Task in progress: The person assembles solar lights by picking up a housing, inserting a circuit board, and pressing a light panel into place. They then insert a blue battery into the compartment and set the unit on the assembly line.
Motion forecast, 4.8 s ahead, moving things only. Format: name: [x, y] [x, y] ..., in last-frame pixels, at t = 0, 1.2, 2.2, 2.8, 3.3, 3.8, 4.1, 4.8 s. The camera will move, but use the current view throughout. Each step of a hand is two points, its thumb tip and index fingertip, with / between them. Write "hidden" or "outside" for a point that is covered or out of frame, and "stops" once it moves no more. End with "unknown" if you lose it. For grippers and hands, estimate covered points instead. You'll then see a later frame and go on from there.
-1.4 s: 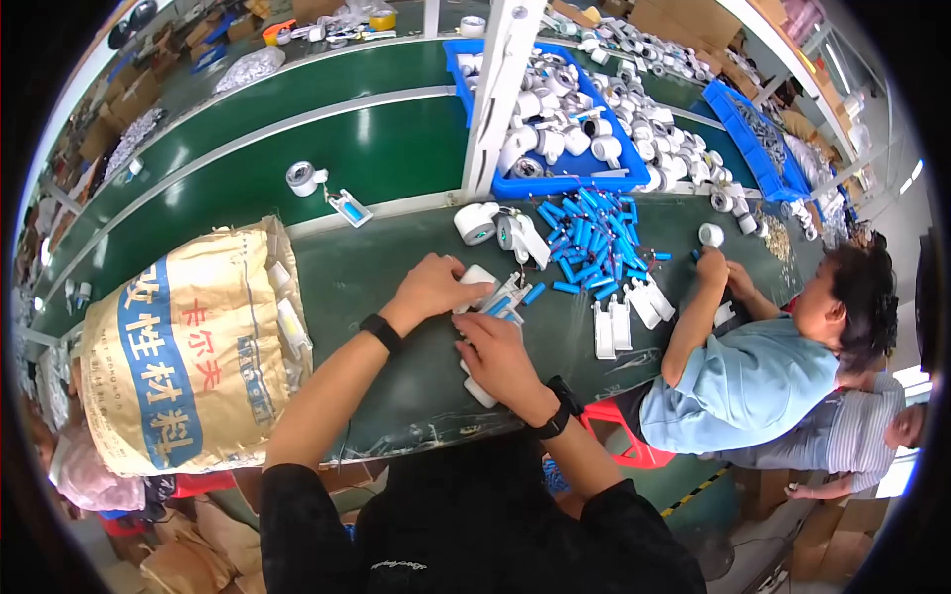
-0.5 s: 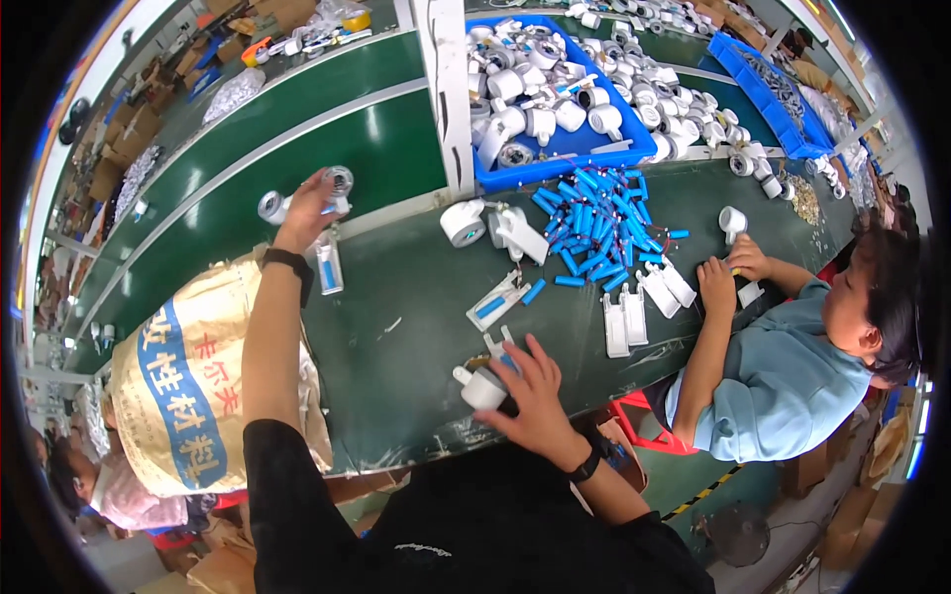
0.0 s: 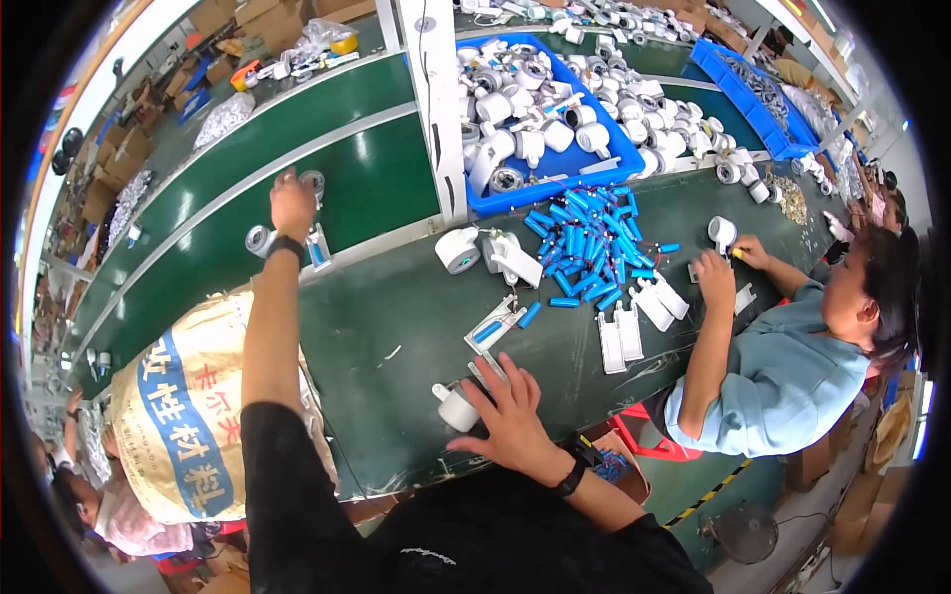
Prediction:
white light unit with wired battery handle: [309, 186] [230, 236] stops
white light unit with wired battery handle: [456, 408] [358, 324] [362, 307] [360, 307] [360, 307] [362, 310] [361, 309] [351, 317]
white light unit with wired battery handle: [458, 249] [458, 249] [442, 301] [434, 304] [435, 303] [441, 303] [440, 300] [427, 300]
left hand: [307, 176]/[292, 167] [380, 344]/[371, 347] [374, 333]/[384, 323] [385, 336]/[382, 320] [388, 332]/[388, 321] [397, 334]/[399, 323] [397, 331]/[399, 320] [379, 326]/[339, 293]
right hand: [459, 438]/[466, 386] [464, 373]/[458, 357] [477, 295]/[481, 283] [476, 302]/[483, 290] [477, 304]/[483, 296] [484, 303]/[490, 293] [482, 300]/[489, 289] [439, 322]/[446, 274]

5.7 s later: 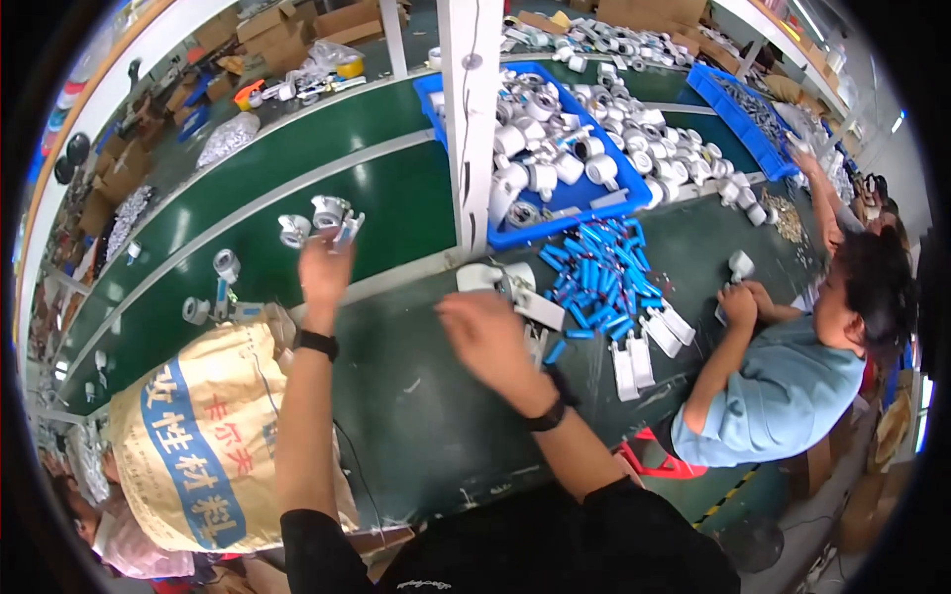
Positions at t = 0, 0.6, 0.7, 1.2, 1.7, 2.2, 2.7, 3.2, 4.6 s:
white light unit with wired battery handle: [328, 214] [251, 281] stops
white light unit with wired handle: [516, 282] [399, 322] [387, 330] [386, 317] [384, 325] [392, 331] [403, 394] [400, 396] [282, 248]
white light unit with wired battery handle: [478, 279] [478, 279] [478, 279] [520, 278] [519, 288] [505, 316] [468, 384] [466, 384] [321, 227]
left hand: [366, 247]/[347, 232] [393, 342]/[410, 299] [379, 348]/[394, 304] [423, 338]/[410, 344] [414, 345]/[419, 345] [418, 368]/[420, 373] [427, 436]/[430, 429] [426, 436]/[429, 429] [310, 260]/[307, 266]
right hand: [454, 319]/[452, 304] [448, 381]/[460, 357] [429, 385]/[443, 368] [523, 319]/[535, 316] [503, 322]/[502, 320] [500, 357]/[500, 342] [478, 431]/[474, 419] [480, 429]/[475, 416] [344, 273]/[354, 243]

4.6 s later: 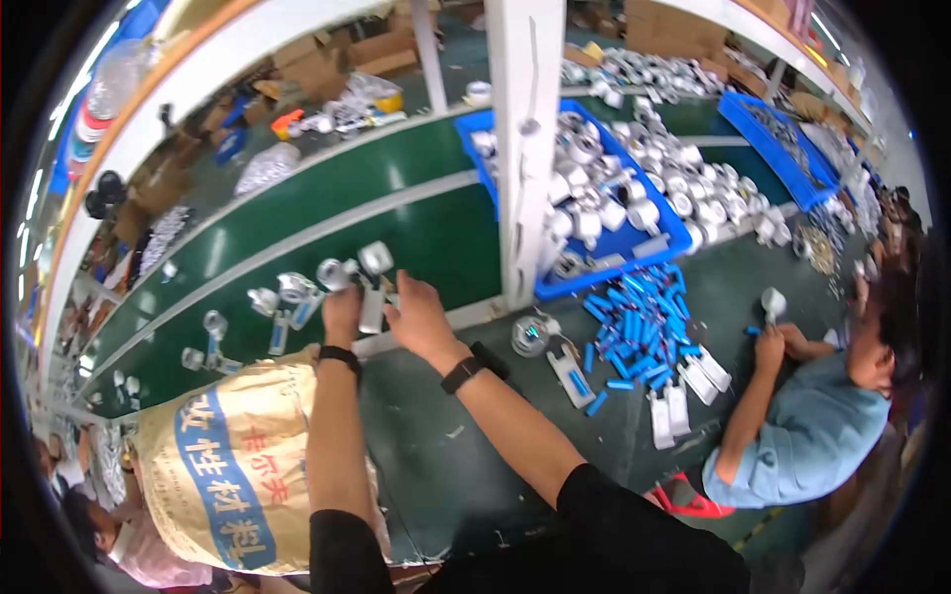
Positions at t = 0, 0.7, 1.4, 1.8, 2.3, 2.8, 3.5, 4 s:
white light unit with wired handle: [334, 275] [316, 289] [316, 289] [316, 289] [316, 289] [316, 289] hidden hidden
white light unit with wired battery handle: [376, 258] [357, 266] stops
white light unit with wired battery handle: [530, 336] [486, 374] [445, 390] stops
white plastic handle shell: hidden hidden hidden [397, 431] [422, 453] [438, 474] stops
small yellow adhesive strip: hidden hidden hidden hidden [421, 446] [438, 474] hidden hidden
left hand: [361, 287]/[357, 293] [483, 385]/[478, 345] [370, 434]/[352, 426] [399, 448]/[374, 422] [419, 463]/[411, 450] [430, 471]/[426, 467] [438, 484]/[437, 481] [439, 490]/[439, 483]
right hand: [397, 306]/[408, 277] [541, 424]/[549, 403] [495, 394]/[500, 389] [502, 395]/[506, 392] [503, 384]/[506, 376] [501, 382]/[501, 373] [497, 387]/[496, 377] [495, 391]/[494, 381]

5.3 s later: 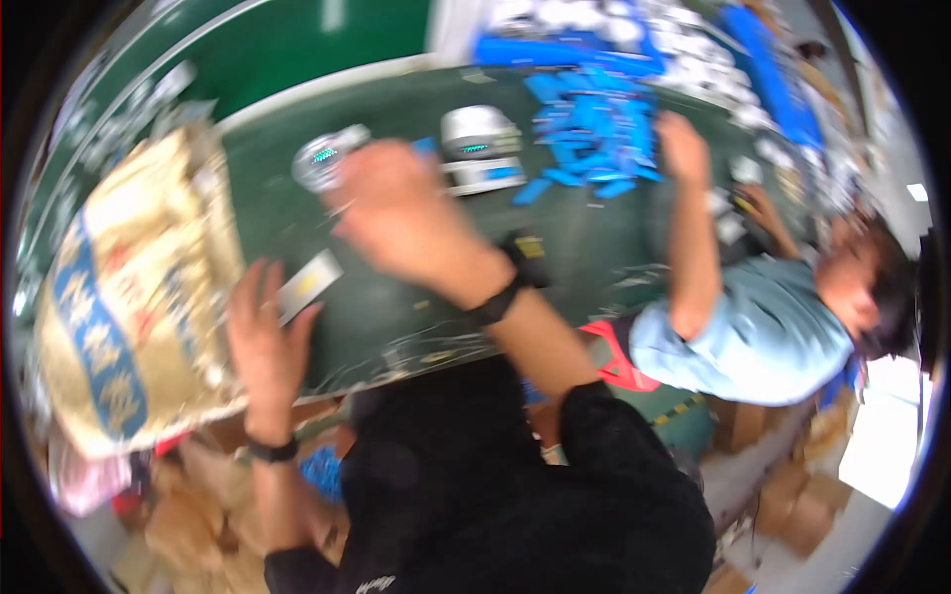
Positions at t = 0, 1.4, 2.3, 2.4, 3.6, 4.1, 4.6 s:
white light unit with wired battery handle: [322, 162] [322, 162] [322, 162] [322, 162] [303, 186] [291, 190] [288, 180]
white plastic handle shell: [305, 285] [353, 314] [533, 288] [605, 264] [660, 231] stops
small yellow adhesive strip: [306, 285] [367, 303] [611, 250] [659, 278] hidden hidden hidden
left hand: [293, 304]/[282, 277] [352, 303]/[351, 246] [526, 284]/[525, 252] [595, 259]/[594, 240] [326, 209]/[309, 153] [321, 230]/[314, 226] [349, 161]/[345, 149]
right hand: [353, 228]/[345, 196] [389, 328]/[377, 324] [611, 275]/[615, 272] [662, 293]/[663, 292] [421, 222]/[411, 210] [368, 203]/[372, 186] [363, 208]/[371, 200]

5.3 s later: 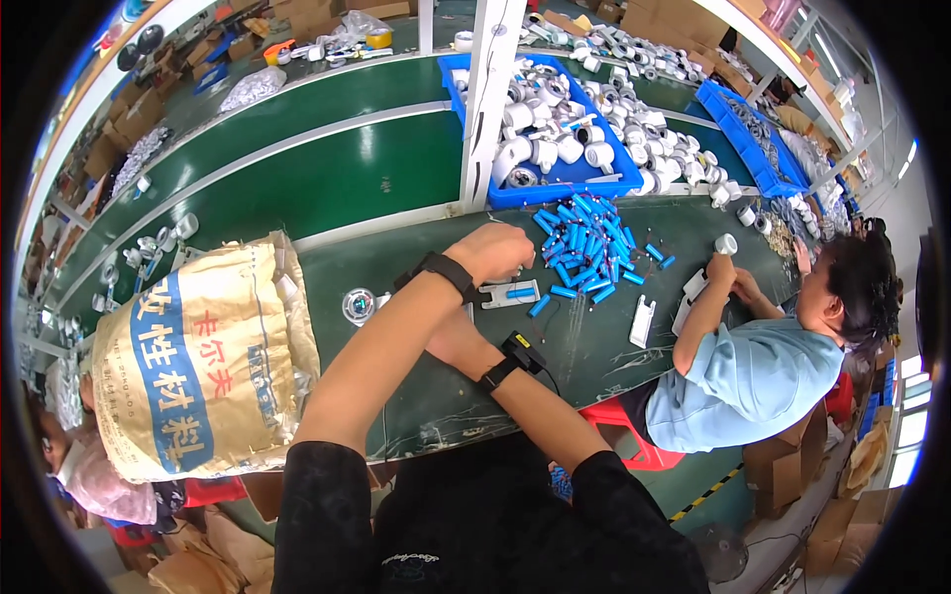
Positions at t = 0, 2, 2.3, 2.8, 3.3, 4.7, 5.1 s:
white light unit with wired battery handle: [360, 306] [391, 311] [394, 315] [398, 317] hidden [257, 220] [257, 220]
white light unit with wired battery handle: [505, 267] [509, 277] [512, 284] [515, 279] [454, 210] [302, 189] [302, 189]
white light unit with wired battery handle: hidden hidden [533, 237] [533, 237] [533, 237] [389, 289] [368, 297]
left hand: [509, 268]/[522, 266] [499, 265]/[509, 259] [498, 266]/[506, 257] [495, 270]/[515, 253] [422, 235]/[434, 203] [382, 277]/[384, 262] [353, 279]/[365, 269]
right hand: [400, 320]/[400, 300] [406, 324]/[409, 323] [406, 325]/[409, 324] [403, 327]/[410, 322] [333, 290]/[345, 290] [423, 314]/[434, 270] [395, 305]/[394, 286]

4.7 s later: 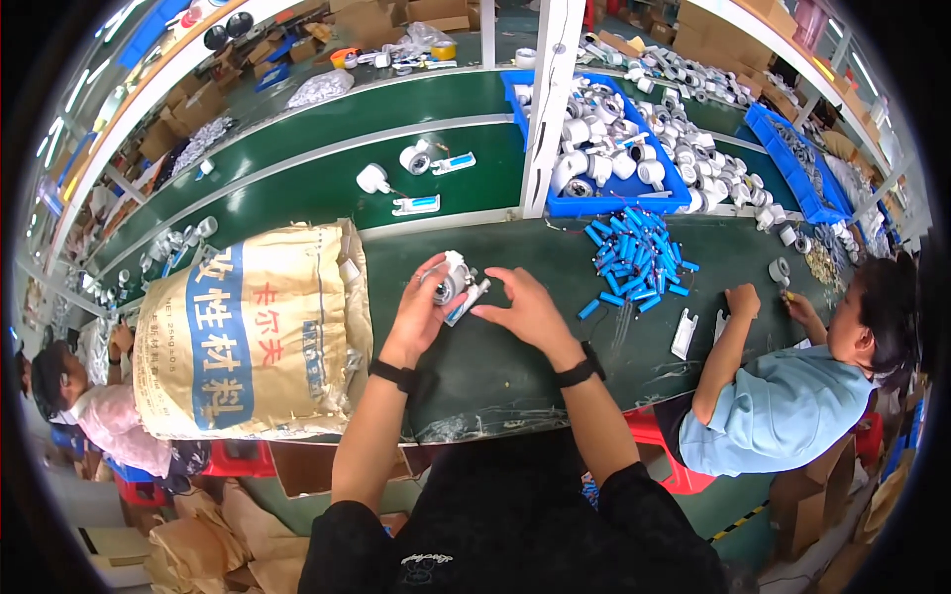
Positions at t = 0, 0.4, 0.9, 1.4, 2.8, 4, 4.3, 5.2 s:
white light unit with wired battery handle: [449, 279] [429, 284] [422, 284] [403, 247] [411, 175] [380, 186] stops
left hand: [443, 267]/[446, 255] [416, 266]/[427, 260] [423, 269]/[424, 259] [425, 250]/[385, 230] [428, 182]/[409, 173] [340, 532]/[326, 524] [355, 427]/[319, 407] [272, 423]/[256, 413]
right hand: [478, 305]/[492, 265] [453, 294]/[454, 276] [449, 290]/[453, 272] [449, 271]/[463, 262] [443, 198]/[446, 192] [367, 465]/[350, 428] [376, 483]/[361, 473] [263, 420]/[246, 385]

